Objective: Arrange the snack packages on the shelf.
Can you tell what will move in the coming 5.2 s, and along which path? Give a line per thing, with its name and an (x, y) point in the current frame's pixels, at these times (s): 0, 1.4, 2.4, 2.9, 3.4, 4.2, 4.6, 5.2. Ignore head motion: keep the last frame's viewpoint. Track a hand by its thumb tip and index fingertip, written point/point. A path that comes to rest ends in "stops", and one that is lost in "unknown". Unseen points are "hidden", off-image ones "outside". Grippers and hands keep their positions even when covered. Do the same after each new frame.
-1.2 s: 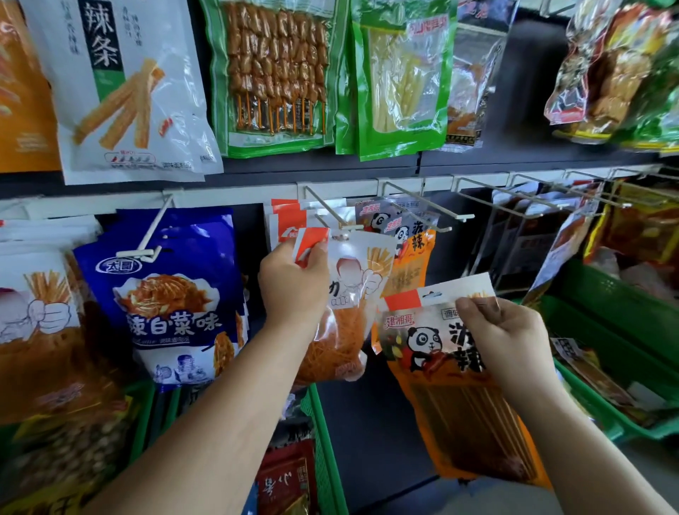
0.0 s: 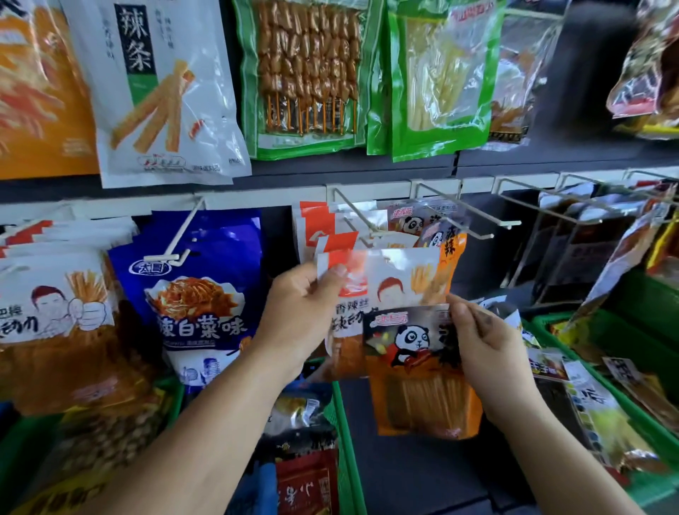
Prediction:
white and orange spicy shreds packet with cartoon man: (373, 297) (375, 278) (375, 278) (372, 288) (362, 285) (368, 287) (381, 292) (381, 292)
orange panda snack packet: (420, 370) (430, 372) (463, 304) (457, 271) (450, 262) (433, 273) stops
blue spicy cabbage snack bag: (193, 306) (193, 306) (193, 306) (193, 306) (193, 306) (197, 311) (177, 312) (153, 311)
left hand: (340, 267)/(355, 268) (407, 315)/(393, 286) (455, 242)/(447, 246) (381, 300)/(384, 292) (376, 329)/(375, 286) (237, 342)/(241, 330) (151, 373)/(161, 345) outside
right hand: (458, 302)/(436, 302) (469, 288)/(458, 322) (505, 230)/(523, 240) (419, 298)/(431, 269) (413, 285)/(416, 264) (312, 318)/(322, 304) (146, 371)/(155, 346) (9, 384)/(17, 350)

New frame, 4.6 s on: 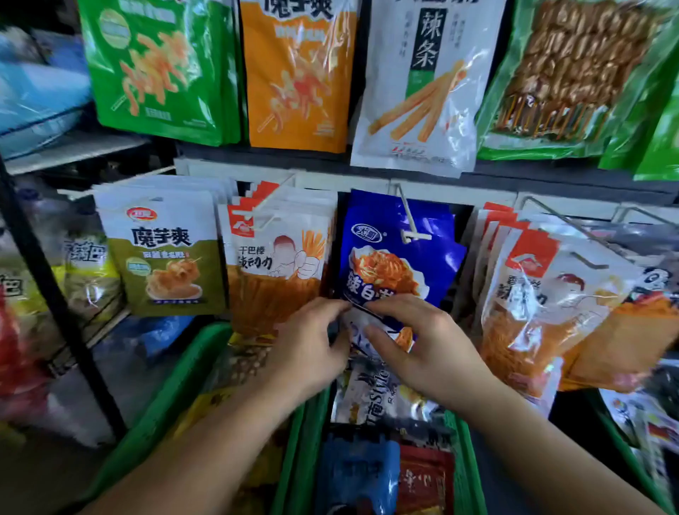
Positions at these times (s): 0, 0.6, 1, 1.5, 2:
blue spicy cabbage snack bag: (390, 285) (377, 279) (377, 279) (387, 283) (394, 280)
left hand: (351, 329)/(359, 308) (238, 293)/(235, 268) (227, 275)/(203, 267) (353, 315)/(350, 286) (455, 338)/(456, 304)
right hand: (369, 328)/(367, 308) (260, 306)/(259, 281) (285, 298)/(287, 289) (386, 313)/(390, 291) (503, 342)/(501, 317)

